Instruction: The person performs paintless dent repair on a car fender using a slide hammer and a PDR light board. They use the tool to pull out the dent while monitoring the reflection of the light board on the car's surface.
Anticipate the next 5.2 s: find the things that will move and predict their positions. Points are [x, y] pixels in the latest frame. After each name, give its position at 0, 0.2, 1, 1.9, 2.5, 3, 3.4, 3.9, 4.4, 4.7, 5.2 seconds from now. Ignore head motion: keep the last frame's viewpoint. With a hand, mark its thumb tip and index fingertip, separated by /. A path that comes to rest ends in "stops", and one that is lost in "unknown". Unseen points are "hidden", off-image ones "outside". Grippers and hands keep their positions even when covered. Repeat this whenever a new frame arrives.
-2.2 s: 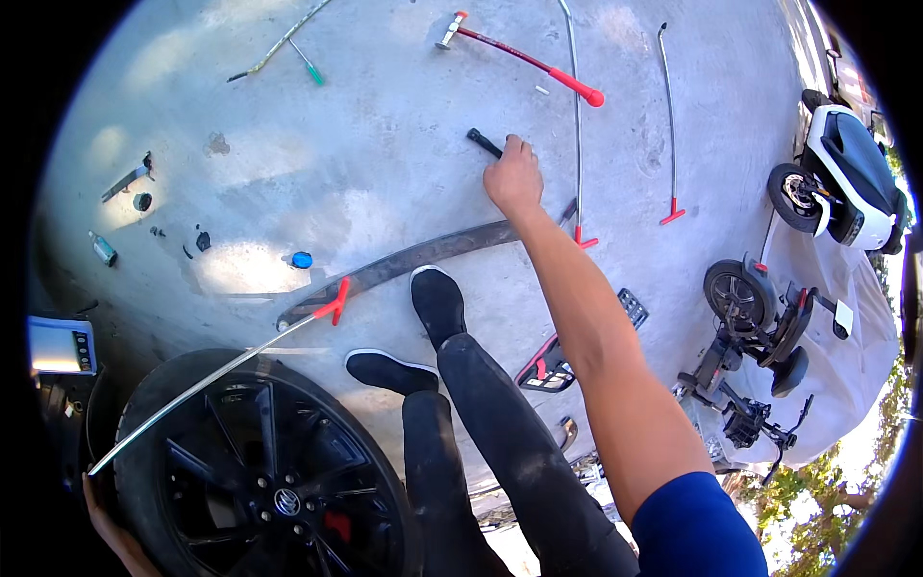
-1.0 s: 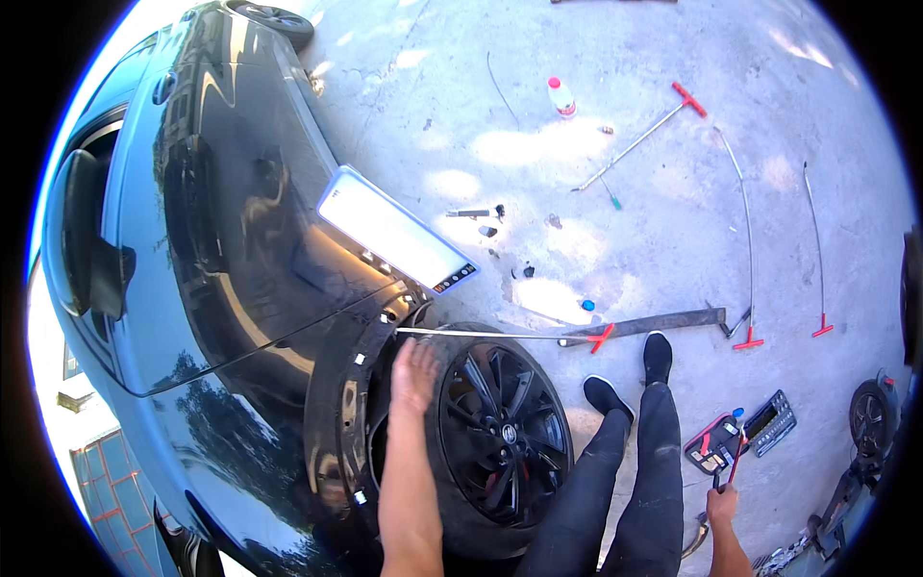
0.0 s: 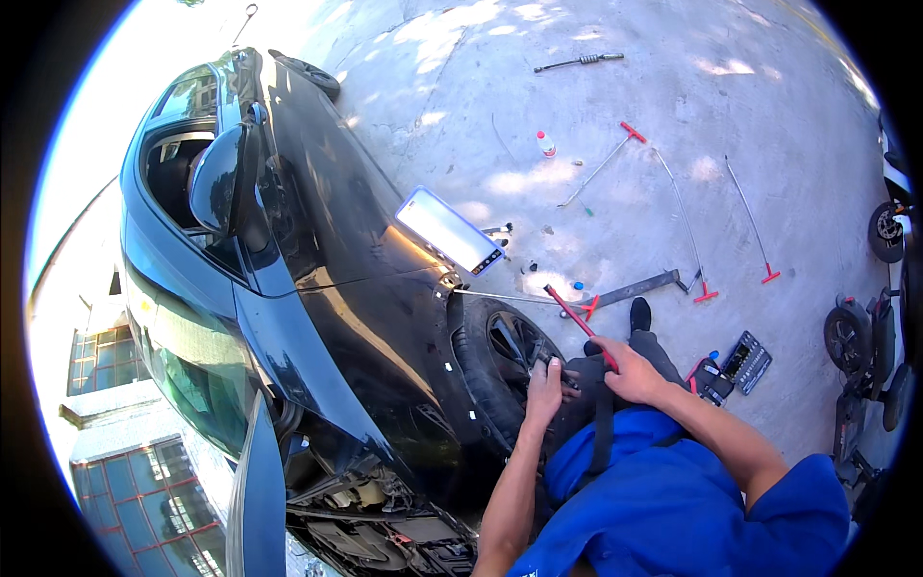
red-handled hammer: [583, 325] [625, 323] [550, 293] [516, 253] [495, 258] [517, 252] [505, 263] [502, 254] [508, 256] [511, 252] [495, 253]
black tap-down punch: [542, 356] [492, 350] [435, 232] [463, 252] [459, 251] stops
left hand: [556, 359]/[561, 362] [504, 350]/[506, 349] [432, 244]/[430, 244] [456, 264]/[454, 264] stops
right hand: [611, 374]/[598, 338] [638, 348]/[636, 339] [558, 331]/[563, 336] [503, 284]/[506, 290] stops

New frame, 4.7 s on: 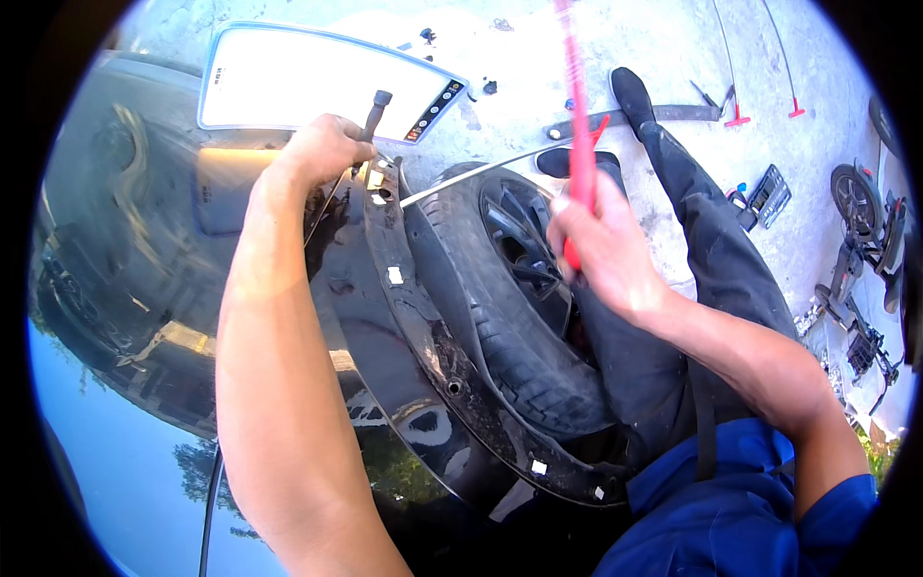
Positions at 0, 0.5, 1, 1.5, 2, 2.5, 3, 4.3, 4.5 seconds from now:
red-handled hammer: [578, 108] [518, 114] [497, 153] [441, 169] [461, 192] [445, 143] [439, 191] [514, 92] [460, 167]
black tap-down punch: [372, 121] [364, 117] [351, 78] [93, 170] [84, 373] hidden hidden [47, 354] hidden
left hand: [371, 152]/[362, 148] [366, 146]/[356, 144] [354, 106]/[340, 101] [93, 243]/[78, 269] [103, 411]/[99, 400] [61, 385]/[76, 390] [58, 380]/[75, 385] stops
right hand: [552, 204]/[558, 216] [547, 193]/[556, 201] [538, 235]/[550, 244] [487, 244]/[500, 249] [494, 254]/[503, 252] [510, 218]/[516, 200] [495, 243]/[491, 229] [504, 169]/[494, 167] [490, 194]/[486, 190]

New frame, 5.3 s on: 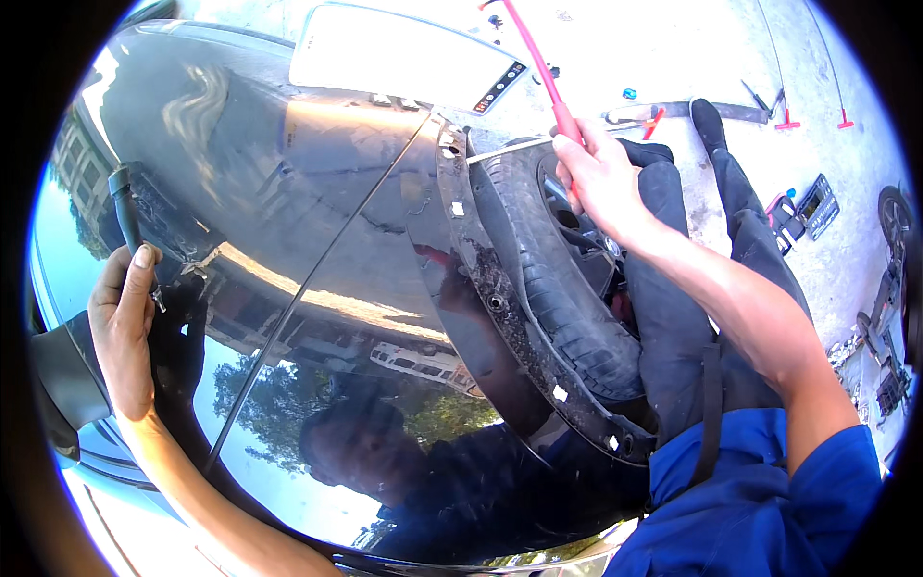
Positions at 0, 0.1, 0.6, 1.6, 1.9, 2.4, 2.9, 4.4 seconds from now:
red-handled hammer: [545, 78] [526, 124] [529, 110] [531, 102] [523, 100] [508, 137] [507, 158] [507, 142]
right hand: [555, 150]/[551, 153] [546, 181]/[545, 182] [554, 165]/[553, 171] [548, 178]/[548, 184] [541, 171]/[542, 172] [539, 183]/[540, 183] [556, 205]/[556, 207] [548, 191]/[548, 192]

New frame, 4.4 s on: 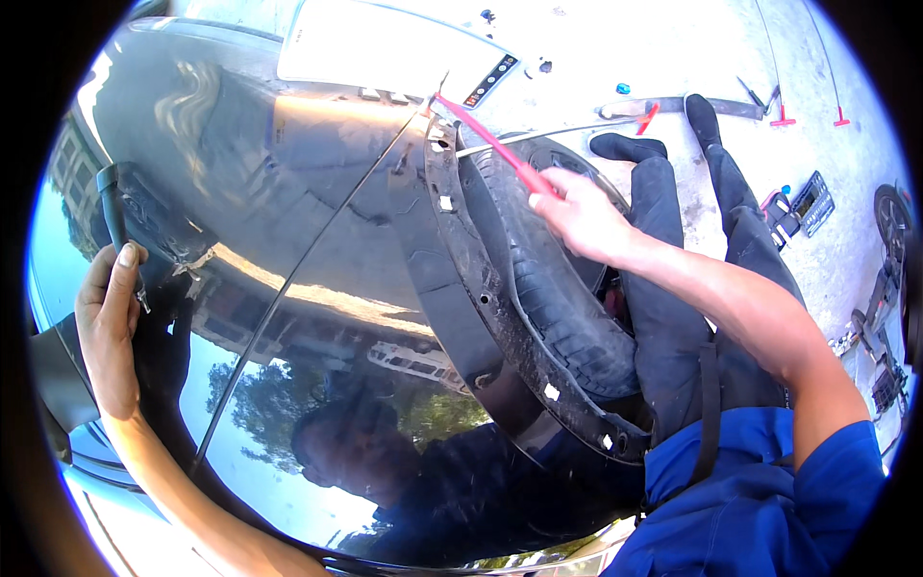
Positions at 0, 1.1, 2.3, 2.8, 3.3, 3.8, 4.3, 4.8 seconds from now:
red-handled hammer: [493, 141] [580, 83] [630, 85] [604, 112] [563, 107] [508, 155] [540, 120] [584, 93]
right hand: [536, 190]/[537, 192] [568, 148]/[564, 156] [595, 132]/[585, 147] [552, 166]/[547, 177] [577, 185]/[579, 182] [533, 202]/[529, 195] [552, 171]/[544, 177] [558, 157]/[547, 158]

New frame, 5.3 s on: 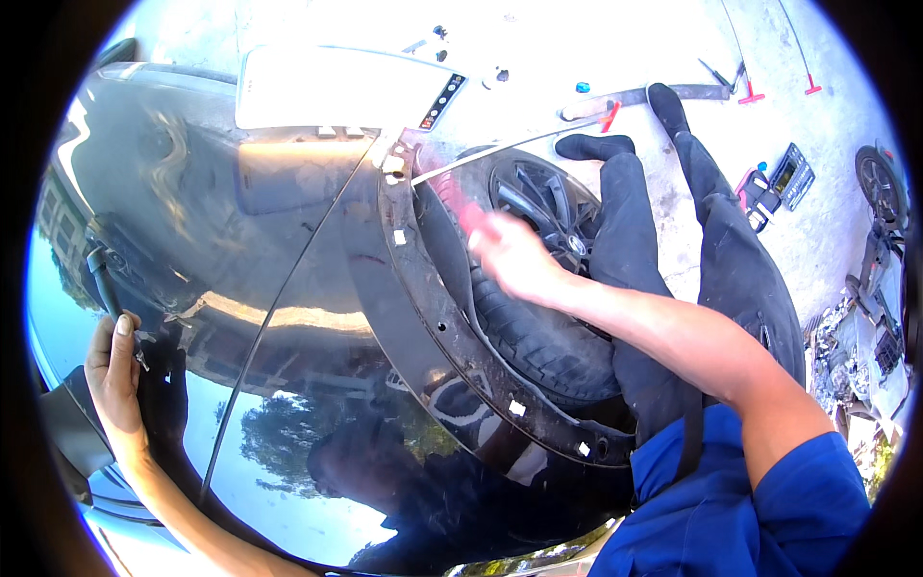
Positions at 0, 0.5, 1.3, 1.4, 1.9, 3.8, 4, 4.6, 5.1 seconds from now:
red-handled hammer: [453, 198] [460, 182] [549, 105] [551, 117] [510, 125] [650, 74] [498, 151] [585, 72] [633, 81]
black tap-down punch: [107, 293] [111, 298] [300, 87] [373, 93] [397, 127] [398, 128] [390, 125] [392, 127] [401, 127]
left hand: [123, 314]/[137, 323] [124, 314]/[139, 325] [310, 132]/[294, 147] [378, 122]/[362, 121] [400, 147]/[383, 152] [405, 148]/[392, 150] stops
right hand: [479, 233]/[482, 235] [492, 234]/[497, 237] [554, 182]/[549, 176] [578, 181]/[574, 176] [560, 174]/[562, 167] [594, 115]/[588, 121] [541, 188]/[543, 187] [565, 119]/[567, 127] [567, 141]/[566, 138]

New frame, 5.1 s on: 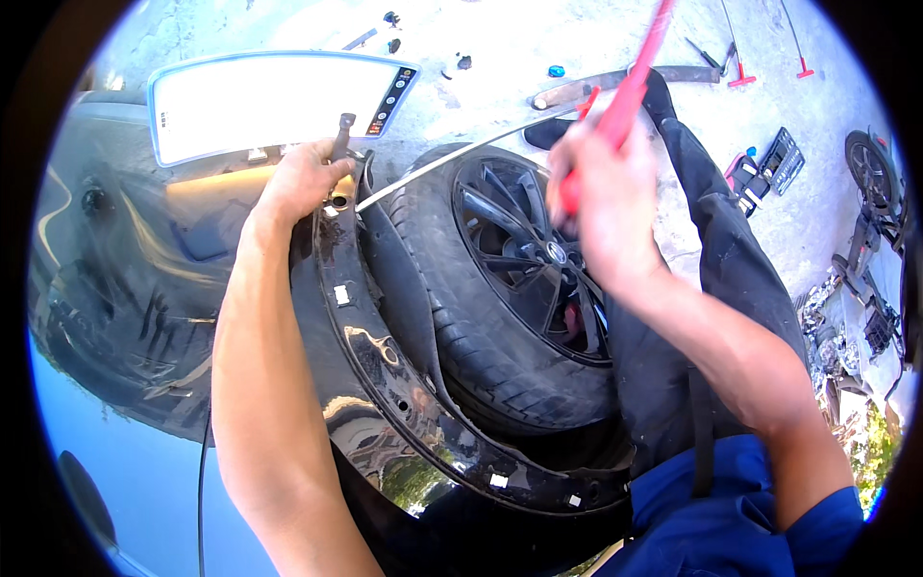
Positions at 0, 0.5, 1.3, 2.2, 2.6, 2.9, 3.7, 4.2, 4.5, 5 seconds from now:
red-handled hammer: [639, 72] [481, 148] [546, 124] [453, 156] [455, 160] [455, 156] [482, 143] [486, 104] [458, 135] [572, 68]
right hand: [549, 155]/[545, 149] [529, 193]/[528, 189] [543, 181]/[543, 186] [517, 229]/[523, 229] [515, 232]/[522, 229] [521, 210]/[525, 202] [522, 191]/[525, 181] [521, 173]/[524, 172] [516, 193]/[526, 181] [529, 155]/[527, 160]

